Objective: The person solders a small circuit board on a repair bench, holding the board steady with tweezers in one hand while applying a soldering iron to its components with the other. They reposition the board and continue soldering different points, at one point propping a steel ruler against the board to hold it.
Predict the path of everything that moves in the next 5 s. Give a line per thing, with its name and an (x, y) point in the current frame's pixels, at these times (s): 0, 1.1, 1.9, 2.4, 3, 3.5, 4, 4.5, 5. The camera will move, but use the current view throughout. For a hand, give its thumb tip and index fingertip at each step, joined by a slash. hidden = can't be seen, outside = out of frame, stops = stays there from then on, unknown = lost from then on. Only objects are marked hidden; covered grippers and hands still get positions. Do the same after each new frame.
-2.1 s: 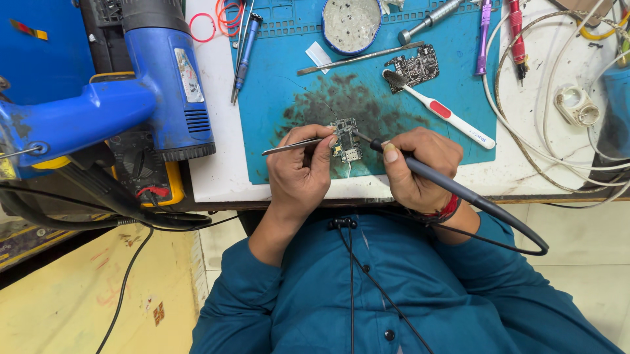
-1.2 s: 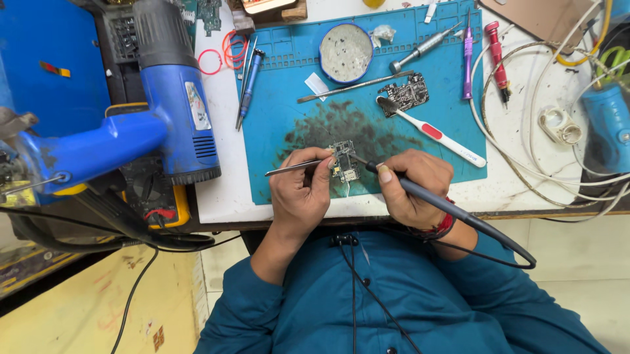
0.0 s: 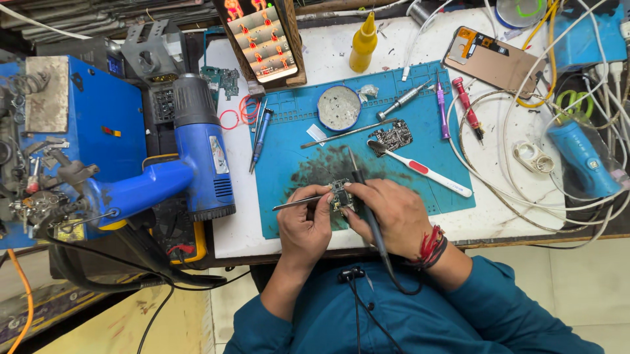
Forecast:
soldering iron: (369, 211) (407, 222) (409, 221) (409, 223) (408, 223) (407, 222) (407, 222) (406, 223) (409, 215)
right hand: (344, 214)/(349, 183) (377, 205)/(380, 204) (377, 204)/(383, 202) (375, 205)/(382, 202) (375, 206)/(381, 203) (373, 205)/(381, 203) (374, 205)/(381, 202) (372, 206)/(379, 202) (379, 197)/(384, 193)

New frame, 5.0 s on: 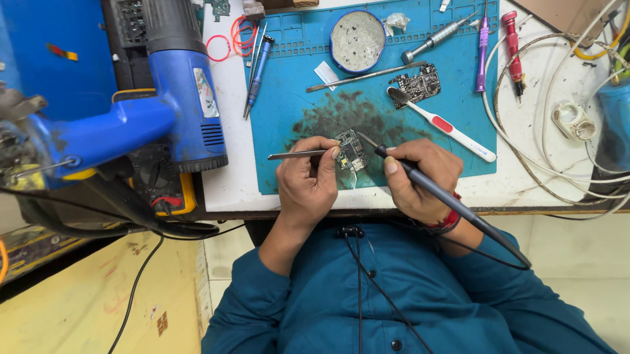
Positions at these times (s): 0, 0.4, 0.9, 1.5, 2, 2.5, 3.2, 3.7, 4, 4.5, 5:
flat steel tweezers: (299, 153) (317, 42) (280, 113) (279, 155) (294, 153) (295, 152) (295, 153) (299, 152) stops
left hand: (336, 147)/(332, 143) (314, 55)/(303, 48) (303, 105)/(304, 96) (320, 145)/(318, 137) (334, 146)/(330, 142) stops
right hand: (388, 156)/(394, 153) (383, 157)/(388, 151) (381, 155)/(385, 146) (377, 155)/(390, 138) (393, 153)/(396, 157) stops

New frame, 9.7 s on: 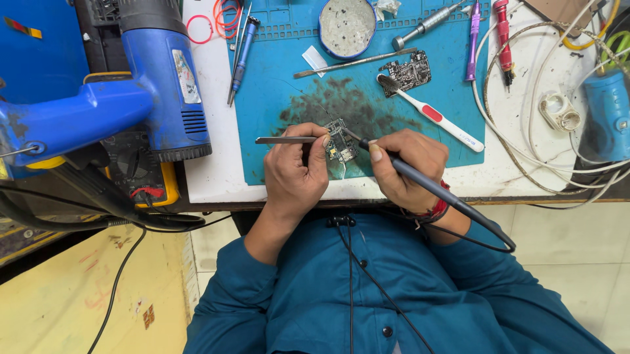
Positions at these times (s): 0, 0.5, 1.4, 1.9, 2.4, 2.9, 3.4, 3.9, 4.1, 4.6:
soldering iron: (408, 172) (409, 172) (442, 168) (424, 148) (421, 155) (412, 157) stops
flat steel tweezers: (287, 140) (288, 138) (258, 63) (258, 63) (258, 63) (258, 63) (258, 63) (258, 63) (258, 63) (271, 58)
left hand: (326, 135)/(321, 134) (326, 134)/(321, 133) (464, 276)/(485, 242) unknown
right hand: (374, 144)/(379, 148) (375, 143)/(381, 148) (383, 122)/(385, 111) (395, 126)/(394, 118) (394, 132)/(393, 124) (382, 136)/(384, 127) stops

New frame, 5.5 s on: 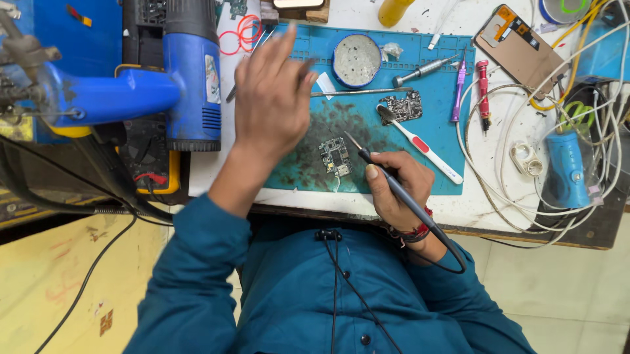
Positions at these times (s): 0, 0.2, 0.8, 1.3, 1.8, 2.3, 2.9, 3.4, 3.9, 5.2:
soldering iron: (396, 186) (398, 185) (394, 187) (396, 191) (395, 190) (391, 185) (410, 189) stops
flat steel tweezers: (303, 71) (329, 26) (282, 103) (282, 65) (284, 129) (271, 153) (283, 152) (291, 153) stops
left hand: (312, 75)/(303, 73) (323, 34)/(308, 31) (302, 104)/(299, 98) (301, 79)/(302, 66) (295, 127)/(296, 100) (296, 140)/(299, 121) (317, 150)/(313, 144) (323, 154)/(317, 150) stops
right hand: (371, 164)/(377, 156) (372, 163)/(378, 154) (368, 167)/(375, 157) (370, 168)/(377, 159) (369, 166)/(376, 156) (362, 161)/(374, 150) (380, 163)/(382, 161) (379, 166)/(381, 170) stops

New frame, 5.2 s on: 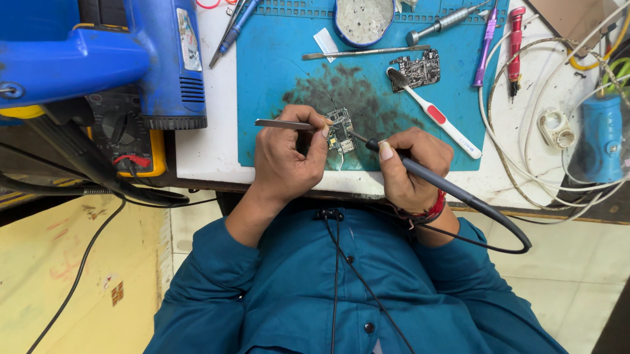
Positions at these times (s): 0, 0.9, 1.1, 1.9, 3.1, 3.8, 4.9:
small green circuit board with white wire: (339, 131) (340, 131) (340, 130) (340, 131) (348, 121) stops
soldering iron: (418, 170) (416, 171) (417, 170) (417, 171) (378, 149) (385, 145) (403, 176)
left hand: (325, 127)/(318, 122) (325, 127)/(318, 123) (325, 126)/(318, 122) (325, 127)/(319, 121) (319, 128)/(315, 123) (313, 114)/(306, 109) (323, 120)/(317, 118)
right hand: (385, 143)/(389, 148) (383, 144)/(387, 149) (382, 144)/(387, 149) (382, 144)/(387, 148) (362, 137)/(367, 108) (356, 138)/(379, 108) (365, 148)/(369, 143)

